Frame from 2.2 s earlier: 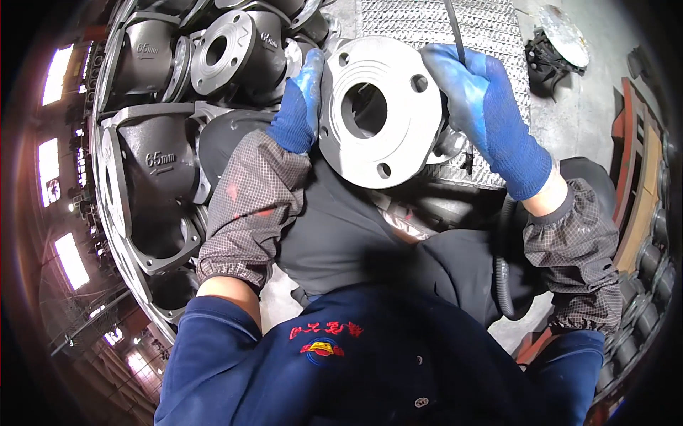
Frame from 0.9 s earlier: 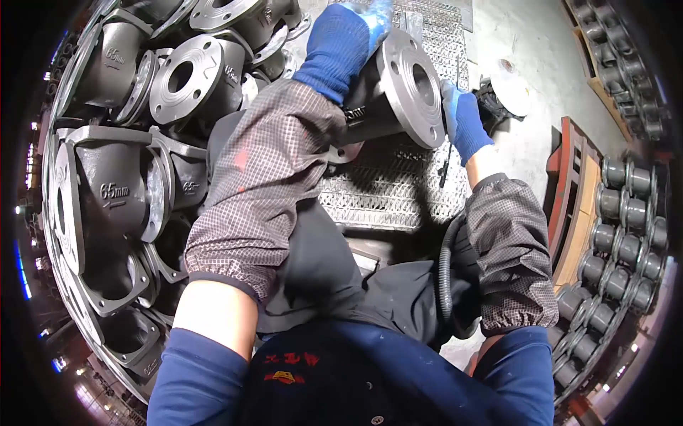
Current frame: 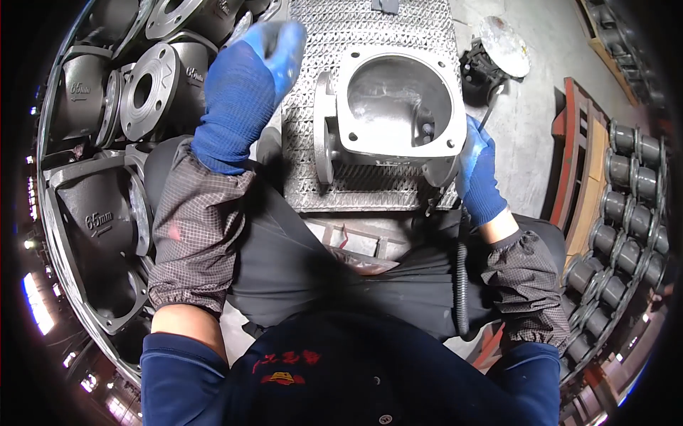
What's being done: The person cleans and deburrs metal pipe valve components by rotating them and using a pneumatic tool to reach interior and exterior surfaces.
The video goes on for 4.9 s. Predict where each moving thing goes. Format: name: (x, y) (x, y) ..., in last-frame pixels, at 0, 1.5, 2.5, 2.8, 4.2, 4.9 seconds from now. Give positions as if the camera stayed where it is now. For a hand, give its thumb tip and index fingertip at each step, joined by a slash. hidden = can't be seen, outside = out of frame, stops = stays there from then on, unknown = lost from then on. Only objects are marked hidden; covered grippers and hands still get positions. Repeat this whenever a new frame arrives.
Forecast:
gray cast metal flanged valve body: (393, 115) (374, 114) (390, 118) (382, 116) (368, 127) (377, 132)
thin flat metal file: (482, 122) (475, 106) (481, 152) (482, 163) (484, 153) (374, 71)
pneumatic grinder with ribbed hose: (464, 229) (464, 229) (463, 207) (485, 198) (418, 221) (463, 104)
left hand: (300, 32)/(291, 33) (312, 93)/(317, 67) (401, 94)/(398, 82) (397, 82)/(399, 87) (377, 84)/(410, 97) (311, 108)/(311, 84)
right hand: (459, 123)/(450, 108) (447, 117)/(442, 121) (469, 161)/(472, 177) (484, 158)/(478, 160) (434, 170)/(404, 146) (443, 89)/(420, 89)

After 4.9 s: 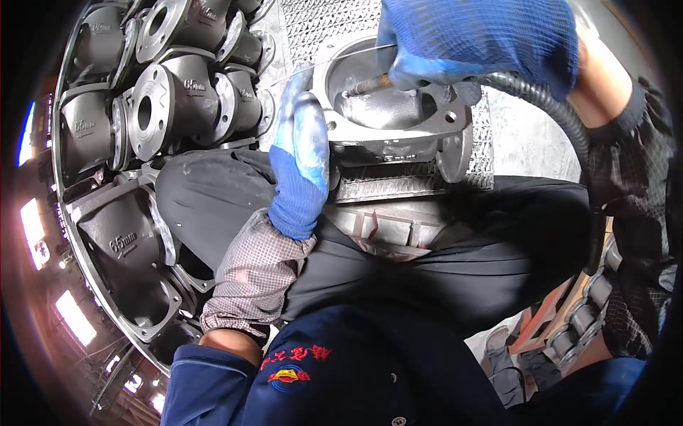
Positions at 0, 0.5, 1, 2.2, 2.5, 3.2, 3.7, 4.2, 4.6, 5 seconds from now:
gray cast metal flanged valve body: (391, 115) (389, 109) (387, 110) (387, 110) (385, 113) (386, 115) (389, 114) (387, 119) (355, 131) (344, 148)
thin flat metal file: (368, 50) (361, 71) (364, 61) (369, 59) (366, 76) (367, 72) (535, 28) (514, 40) (479, 56) (498, 81)
pneumatic grinder with ribbed hose: (470, 77) (453, 88) (454, 93) (464, 95) (465, 104) (463, 110) (518, 93) (480, 100) (449, 129) (469, 148)
left hand: (311, 101)/(309, 75) (314, 105)/(307, 83) (305, 110)/(313, 91) (315, 119)/(319, 96) (318, 123)/(321, 100) (320, 123)/(323, 98) (317, 113)/(316, 80) (322, 117)/(327, 89) (305, 142)/(305, 110) (303, 138)/(310, 108)
right hand: (451, 59)/(426, 62) (420, 34)/(393, 46) (403, 81)/(397, 84) (401, 78)/(398, 72) (402, 83)/(398, 77) (402, 82)/(402, 80) (480, 54)/(481, 44) (465, 54)/(467, 50) (436, 78)/(435, 81) (455, 101)/(446, 98)

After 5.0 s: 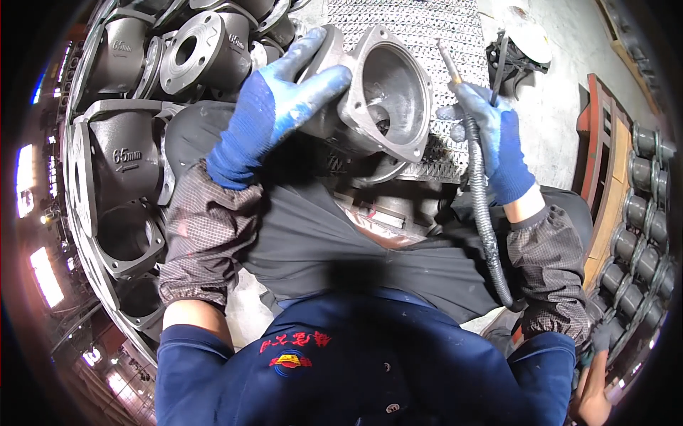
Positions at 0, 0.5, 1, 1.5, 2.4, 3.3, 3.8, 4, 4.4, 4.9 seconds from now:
gray cast metal flanged valve body: (368, 104) (335, 84) (334, 83) (357, 64) (374, 51) (343, 81) (348, 105) (349, 102) stops
thin flat metal file: (498, 77) (418, 34) (387, 24) hidden hidden (441, 41) (390, 74) (381, 80) stops
pneumatic grinder with ribbed hose: (471, 128) (452, 85) (441, 63) (319, 153) (371, 125) (466, 209) stops
left hand: (335, 90)/(348, 65) (281, 51)/(297, 25) (282, 58)/(293, 30) (287, 41)/(298, 10) (340, 27)/(333, 6) (291, 47)/(293, 29) (295, 69)/(308, 49) (305, 62)/(312, 41) (304, 60)/(311, 44) (305, 57)/(314, 37)
right hand: (463, 87)/(454, 89) (417, 63)/(406, 60) (391, 46)/(380, 45) (273, 83)/(278, 68) (333, 81)/(353, 78) (466, 64)/(442, 36) (422, 76)/(394, 65) (405, 83)/(400, 80) (398, 79)/(408, 83) (403, 83)/(398, 79)

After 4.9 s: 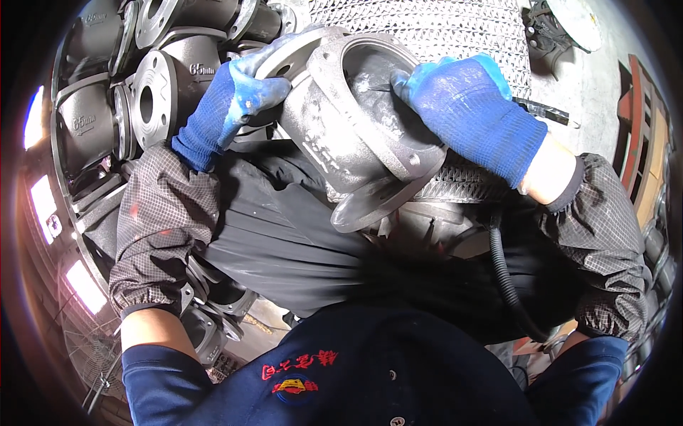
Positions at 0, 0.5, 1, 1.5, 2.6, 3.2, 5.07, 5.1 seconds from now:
gray cast metal flanged valve body: (355, 124) (354, 123) (355, 124) (356, 123) (361, 121) (375, 114) (360, 147) (360, 143)
thin flat metal file: (390, 87) (524, 96) (520, 92) (533, 101) (415, 99) (483, 99) (482, 139) (480, 136)
left hand: (286, 80)/(295, 42) (281, 84)/(291, 55) (281, 79)/(296, 49) (281, 81)/(298, 52) (286, 86)/(298, 71) (318, 77)/(320, 63) (301, 146)/(265, 91) (296, 137)/(264, 88)
right hand: (425, 91)/(417, 82) (423, 102)/(414, 90) (410, 98)/(419, 96) (429, 95)/(412, 86) (458, 99)/(429, 86) (460, 110)/(450, 107) (466, 129)/(452, 121) (458, 134)/(446, 126)

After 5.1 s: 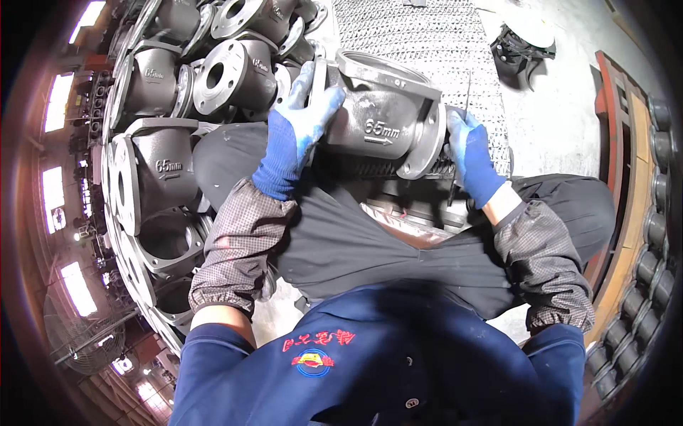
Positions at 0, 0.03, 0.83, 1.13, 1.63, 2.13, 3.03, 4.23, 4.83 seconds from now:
gray cast metal flanged valve body: (376, 115) (376, 113) (385, 89) (386, 74) (370, 82) (385, 85) (401, 67) (388, 97) (386, 96)
thin flat metal file: (465, 117) (464, 116) (473, 81) (471, 78) (465, 64) (474, 44) (489, 51) (469, 67) (471, 72)
left hand: (338, 95)/(317, 67) (336, 91)/(317, 66) (332, 66)/(340, 39) (335, 56)/(340, 27) (311, 57)/(313, 41) (309, 35)/(322, 28) (342, 39)/(350, 35) (319, 34)/(336, 34) (325, 44)/(336, 53)
right hand: (452, 109)/(442, 108) (447, 113)/(438, 113) (456, 82)/(441, 79) (453, 77)/(435, 78) (446, 69)/(429, 69) (440, 51)/(434, 47) (470, 53)/(457, 51) (453, 52)/(435, 58) (455, 61)/(449, 67)

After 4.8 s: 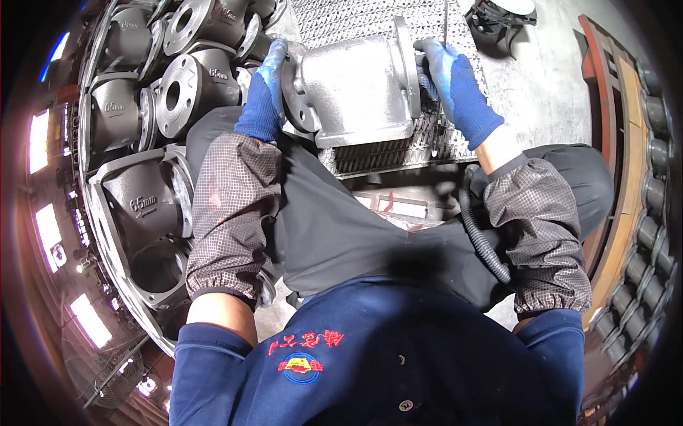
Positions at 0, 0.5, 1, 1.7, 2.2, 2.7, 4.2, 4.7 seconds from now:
gray cast metal flanged valve body: (352, 87) (346, 90) (350, 90) (354, 91) (384, 94) (420, 78) (394, 101) (381, 97)
thin flat metal file: (445, 48) (463, 205) (514, 88) (450, 54) (475, 62) (498, 79) (495, 32) (488, 53)
left hand: (280, 41)/(294, 47) (269, 66)/(268, 49) (257, 59)/(279, 58) (269, 49)/(294, 47) (316, 56)/(320, 35) (410, 21)/(364, 7) (330, 32)/(372, 34) (308, 57)/(307, 19)
right hand: (426, 39)/(420, 45) (453, 115)/(419, 126) (491, 71)/(463, 78) (426, 39)/(421, 47) (462, 60)/(441, 64) (485, 75)/(469, 78) (460, 32)/(446, 45) (456, 48)/(448, 56)

